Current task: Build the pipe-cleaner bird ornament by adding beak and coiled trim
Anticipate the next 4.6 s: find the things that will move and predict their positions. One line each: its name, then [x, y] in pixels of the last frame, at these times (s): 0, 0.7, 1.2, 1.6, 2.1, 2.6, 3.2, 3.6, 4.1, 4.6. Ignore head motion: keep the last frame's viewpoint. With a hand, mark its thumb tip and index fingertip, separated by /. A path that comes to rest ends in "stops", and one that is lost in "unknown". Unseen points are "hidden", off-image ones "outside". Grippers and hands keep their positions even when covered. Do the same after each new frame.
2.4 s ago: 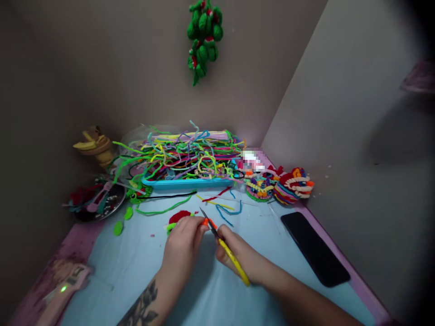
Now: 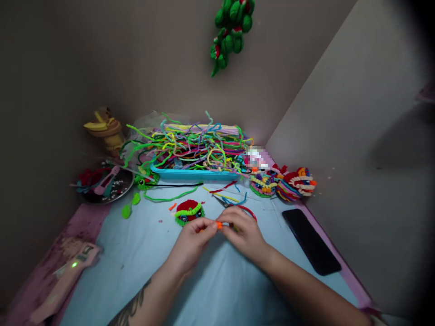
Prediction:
orange pipe-cleaner coil: [220, 225] [214, 230] [214, 225] [219, 219] [216, 215] stops
orange pipe-cleaner piece: [173, 207] [173, 207] [173, 207] [173, 207] [174, 206] [214, 221] [214, 223] [215, 228] [215, 230] [216, 226]
left hand: [222, 223]/[218, 231] [218, 229]/[210, 237] [216, 223]/[212, 231] [206, 216]/[209, 225] [170, 209]/[170, 211] [207, 223]/[209, 227] [213, 222]/[210, 215] [218, 230]/[218, 220] [221, 231]/[214, 228] [222, 227]/[218, 227]
right hand: [222, 226]/[216, 224] [214, 231]/[212, 229] [214, 225]/[209, 223] [217, 219]/[215, 219] [219, 214]/[213, 211] [218, 226]/[214, 212] [224, 218]/[225, 220] [223, 224]/[222, 227] [220, 222]/[222, 226] [220, 220]/[221, 223]

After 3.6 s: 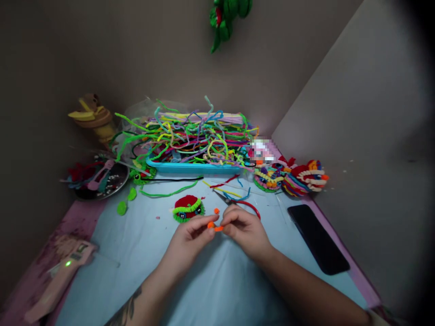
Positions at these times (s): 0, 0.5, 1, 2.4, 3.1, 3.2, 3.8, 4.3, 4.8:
left hand: [218, 230]/[218, 219] [221, 232]/[214, 228] [222, 228]/[217, 228] [214, 227]/[213, 224] [216, 229]/[200, 223] [217, 229]/[199, 224] [219, 233]/[219, 227] [219, 234]/[219, 234] [217, 232]/[219, 231]
right hand: [223, 226]/[222, 227] [219, 223]/[222, 226] [220, 220]/[221, 222] [219, 226]/[222, 224] [215, 229]/[218, 233] [215, 229]/[218, 233] [216, 229]/[221, 226] [215, 234]/[210, 226] [216, 233]/[211, 228]

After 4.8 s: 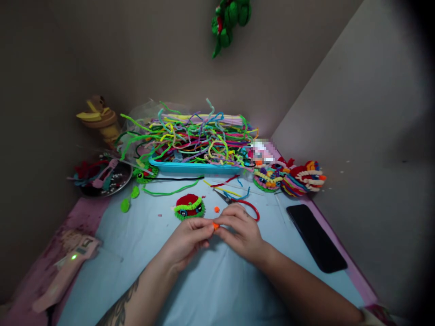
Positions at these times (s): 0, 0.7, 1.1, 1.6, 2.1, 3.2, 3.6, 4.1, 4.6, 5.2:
pink hot glue gun: [75, 258] [75, 258] [75, 258] [75, 258] [75, 258] [72, 259] [71, 260] [114, 258] [190, 253] [190, 249]
orange pipe-cleaner piece: [216, 226] [216, 225] [217, 223] [216, 225] [215, 226] [238, 212] [227, 224] [219, 221] stops
right hand: [216, 228]/[212, 223] [222, 229]/[212, 222] [221, 226]/[214, 220] [220, 226]/[213, 222] [216, 226]/[211, 222] [238, 216]/[234, 214] [229, 226]/[223, 224] [218, 222]/[215, 220] stops

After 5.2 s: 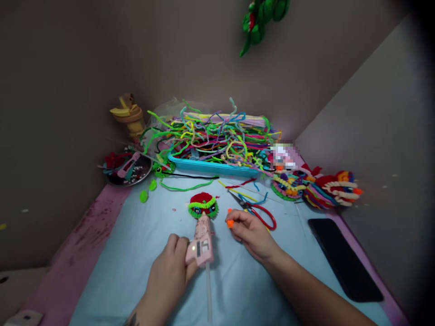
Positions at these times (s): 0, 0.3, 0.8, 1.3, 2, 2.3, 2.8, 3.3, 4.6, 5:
pink hot glue gun: [201, 246] [201, 247] [201, 249] [205, 250] [204, 251] [203, 251] [202, 253] [178, 242] [171, 239] [173, 240]
orange pipe-cleaner piece: [230, 224] [230, 223] [229, 223] [229, 223] [227, 222] [216, 215] [210, 210] [209, 211] [202, 209] [202, 209]
left hand: [193, 255]/[189, 249] [194, 256]/[189, 251] [192, 258]/[189, 243] [193, 260]/[193, 239] [193, 261]/[193, 241] [193, 262]/[193, 240] [191, 263]/[193, 241] [181, 256]/[177, 237] [176, 251]/[174, 234] [177, 250]/[175, 234]
right hand: [231, 224]/[227, 222] [230, 224]/[227, 222] [230, 223]/[226, 221] [229, 224]/[226, 222] [226, 223]/[225, 221] [215, 215]/[213, 215] [208, 209]/[205, 210] [209, 210]/[205, 210] [205, 212]/[200, 211] [235, 207]/[231, 209]

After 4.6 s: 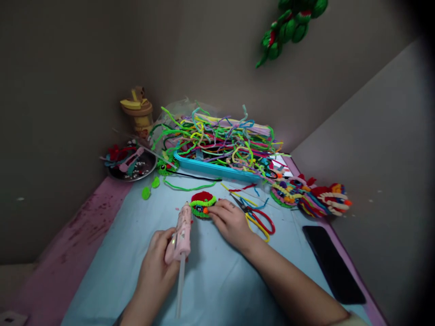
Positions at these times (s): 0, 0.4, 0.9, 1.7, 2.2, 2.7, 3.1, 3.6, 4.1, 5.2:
pink hot glue gun: [181, 238] [189, 241] [211, 255] [220, 266] [220, 266] [219, 265] [221, 274] [215, 276] [214, 279] [138, 248]
orange pipe-cleaner coil: [234, 214] [234, 214] [230, 213] [225, 222] [225, 222] [226, 222] [226, 207] [216, 209] [211, 210] [212, 209]
left hand: [181, 251]/[179, 233] [184, 249]/[180, 233] [196, 263]/[193, 240] [196, 269]/[198, 255] [197, 271]/[198, 258] [197, 271]/[199, 256] [197, 275]/[203, 256] stops
right hand: [213, 213]/[207, 211] [239, 210]/[235, 211] [234, 213]/[230, 215] [225, 221]/[225, 222] [225, 221]/[225, 223] [226, 221]/[226, 222] [226, 206]/[226, 208] [218, 209]/[218, 210] [215, 212]/[211, 212] [225, 216]/[212, 209]

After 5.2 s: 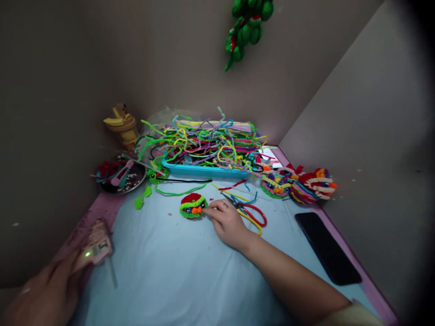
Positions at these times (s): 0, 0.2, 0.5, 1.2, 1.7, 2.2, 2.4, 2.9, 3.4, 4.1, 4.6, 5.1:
pink hot glue gun: [108, 255] [91, 251] [91, 251] [91, 251] [91, 251] [91, 251] [91, 251] [91, 251] [91, 251] [91, 251] [90, 233] [90, 220]
right hand: [214, 215]/[200, 210] [214, 218]/[199, 212] [213, 220]/[198, 211] [213, 217]/[198, 208] [212, 217]/[197, 206] [216, 215]/[205, 193] [218, 216]/[205, 197] [213, 221]/[195, 214] [212, 220]/[195, 214] [209, 217]/[206, 196] [208, 222]/[197, 214] [228, 206]/[222, 207]

